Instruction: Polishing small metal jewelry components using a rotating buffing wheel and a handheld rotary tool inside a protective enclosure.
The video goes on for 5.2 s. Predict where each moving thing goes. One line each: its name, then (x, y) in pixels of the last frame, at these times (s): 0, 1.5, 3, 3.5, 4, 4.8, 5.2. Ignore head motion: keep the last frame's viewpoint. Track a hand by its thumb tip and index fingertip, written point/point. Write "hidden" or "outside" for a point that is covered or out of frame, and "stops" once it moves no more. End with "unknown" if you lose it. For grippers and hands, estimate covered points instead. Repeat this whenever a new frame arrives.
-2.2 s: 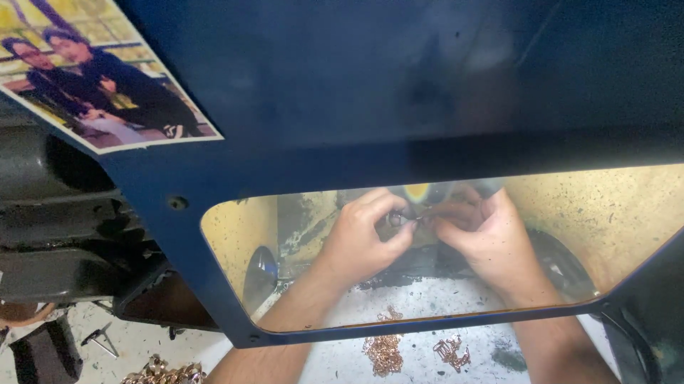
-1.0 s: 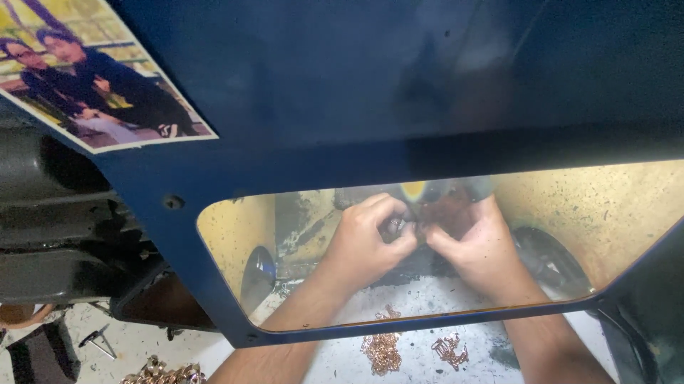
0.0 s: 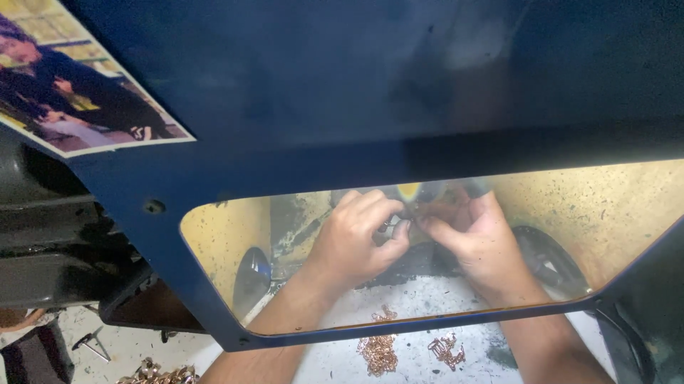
thin metal chain bracelet: (406, 220) (390, 203) (443, 234) hidden hidden (392, 289) (392, 284)
left hand: (406, 222)/(407, 213) (364, 183)/(360, 159) (356, 260)/(351, 243) (351, 266)/(348, 259) (346, 257)/(346, 248) (385, 308)/(378, 280) (385, 302)/(378, 276)
right hand: (426, 235)/(450, 159) (453, 212)/(448, 172) (490, 206)/(493, 155) unknown

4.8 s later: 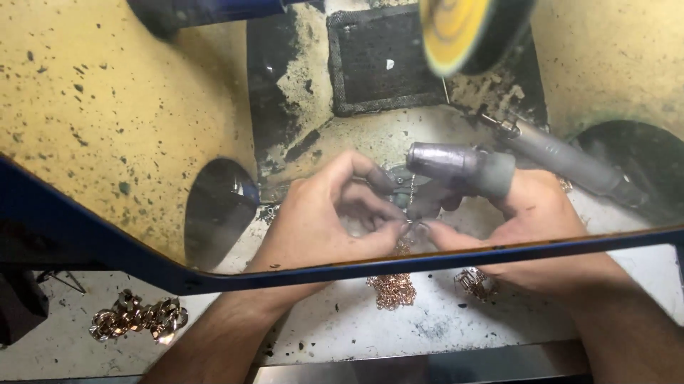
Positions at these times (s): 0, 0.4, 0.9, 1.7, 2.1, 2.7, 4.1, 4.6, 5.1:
thin metal chain bracelet: (411, 208) (412, 202) (417, 199) (413, 196) (410, 194) (407, 190) (442, 170) (452, 148) (445, 164)
left hand: (403, 232)/(394, 197) (403, 224)/(394, 192) (403, 228)/(400, 185) (396, 227)/(387, 189) (394, 226)/(382, 191) (398, 227)/(387, 189) (374, 180)/(381, 178) (373, 187)/(385, 166) (363, 188)/(366, 164)
right hand: (419, 231)/(412, 155) (425, 223)/(416, 153) (423, 223)/(420, 157) (414, 231)/(422, 147) (418, 241)/(439, 150) (415, 230)/(424, 138) (498, 153)/(506, 101) (509, 130)/(537, 71) (494, 141)/(521, 80)

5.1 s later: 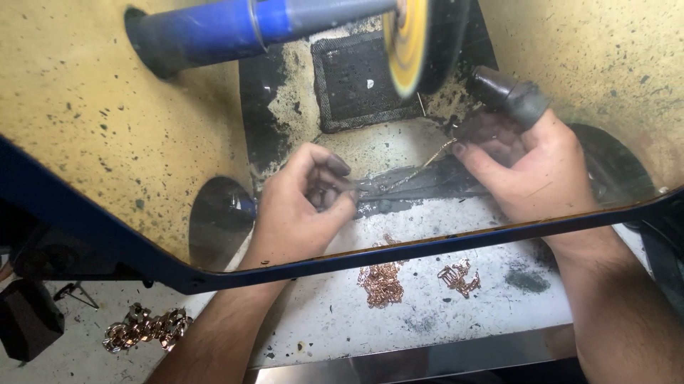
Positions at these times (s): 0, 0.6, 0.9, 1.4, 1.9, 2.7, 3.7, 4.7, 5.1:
thin metal chain bracelet: (417, 171) (370, 144) (354, 128) (361, 119) (392, 119) (401, 121) (410, 113) (403, 121) (402, 107)
left hand: (347, 196)/(347, 175) (346, 104)/(336, 88) (344, 89)/(330, 81) (333, 89)/(316, 85) (366, 126)/(384, 99) (372, 124)/(385, 90) (382, 139)/(391, 108) (383, 104)/(399, 100) (388, 127)/(414, 104)
right hand: (459, 148)/(477, 95) (388, 179)/(407, 165) (331, 170)/(370, 144) (372, 146)/(370, 148) (404, 138)/(394, 154) (408, 129)/(419, 165) (421, 133)/(425, 160) (408, 134)/(416, 170) (412, 117)/(407, 148)

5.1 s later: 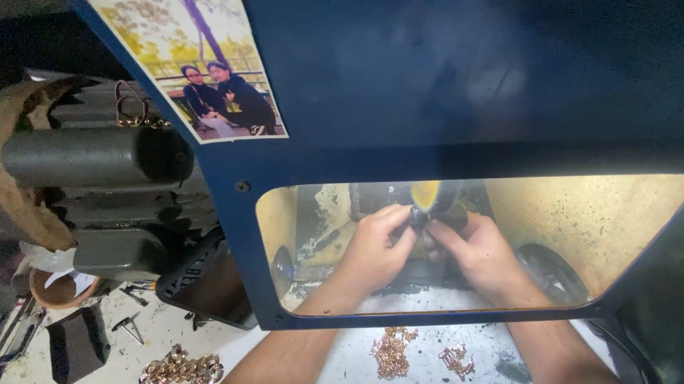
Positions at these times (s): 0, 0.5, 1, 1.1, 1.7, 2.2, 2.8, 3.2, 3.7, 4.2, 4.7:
left hand: (411, 228)/(430, 215) (411, 216)/(419, 208) (409, 225)/(426, 224) (407, 223)/(423, 223) (409, 213)/(412, 204) (415, 217)/(415, 204) (415, 219)/(419, 210) (414, 217)/(421, 210) (413, 218)/(424, 211) (408, 213)/(416, 204) (407, 209)/(412, 205)
right hand: (427, 223)/(422, 244) (425, 239)/(420, 257) (419, 213)/(416, 234) (420, 215)/(413, 232) (428, 245)/(422, 256) (412, 237)/(404, 253) (413, 243)/(406, 246) (414, 239)/(407, 239) (427, 230)/(417, 219) (423, 214)/(415, 216) (419, 216)/(413, 222)

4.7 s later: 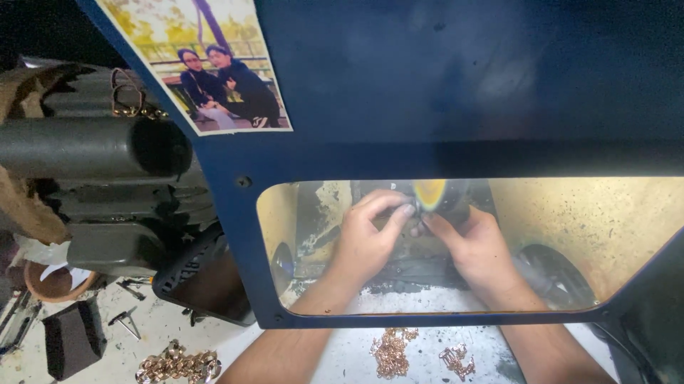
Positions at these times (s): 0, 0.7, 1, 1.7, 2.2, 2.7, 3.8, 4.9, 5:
thin metal chain bracelet: (419, 210) (419, 210) (420, 212) (423, 211) (420, 207) (423, 235) (427, 213) (408, 216) (408, 217)
left hand: (411, 206)/(415, 202) (411, 206)/(416, 205) (410, 205)/(415, 204) (413, 202)/(419, 208) (410, 198)/(415, 203) (425, 244)/(418, 206) (424, 209)/(422, 202) (418, 219)/(416, 202) (418, 219)/(419, 205)
right hand: (422, 213)/(416, 220) (424, 214)/(418, 217) (421, 217)/(416, 220) (424, 210)/(417, 220) (425, 207)/(416, 212) (426, 249)/(426, 256) (434, 212)/(462, 175) (435, 220)/(458, 184) (438, 219)/(460, 185)

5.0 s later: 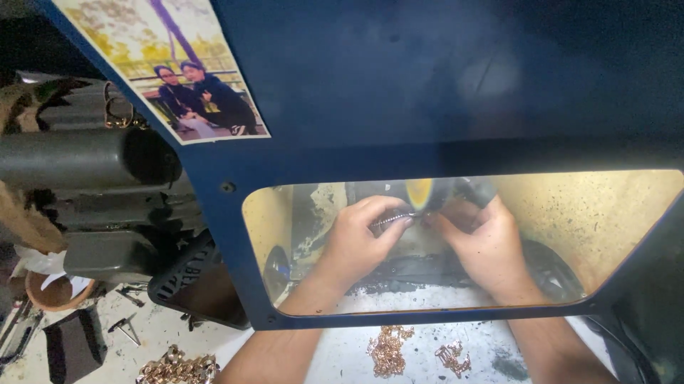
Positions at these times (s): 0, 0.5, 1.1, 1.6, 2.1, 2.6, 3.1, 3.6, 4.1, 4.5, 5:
thin metal chain bracelet: (400, 217) (402, 209) (402, 212) (398, 204) (413, 212) (414, 218) (421, 222) (418, 221) (409, 221) (413, 226) (416, 212)
left hand: (409, 219)/(409, 204) (411, 207)/(410, 200) (415, 211)/(413, 202) (404, 206)/(405, 197) (403, 211)/(405, 207) (402, 222)/(405, 212) (414, 224)/(418, 211) (413, 227)/(410, 223) (407, 221)/(407, 220) (408, 220)/(408, 223) (410, 215)/(412, 205)
right hand: (429, 218)/(450, 184) (417, 209)/(443, 170) (423, 220)/(448, 178) (412, 214)/(424, 176) (422, 213)/(429, 178) (430, 218)/(440, 179) (433, 226)/(443, 185) (434, 224)/(440, 187) (397, 233)/(410, 201) (389, 231)/(406, 229) (421, 222)/(412, 228)

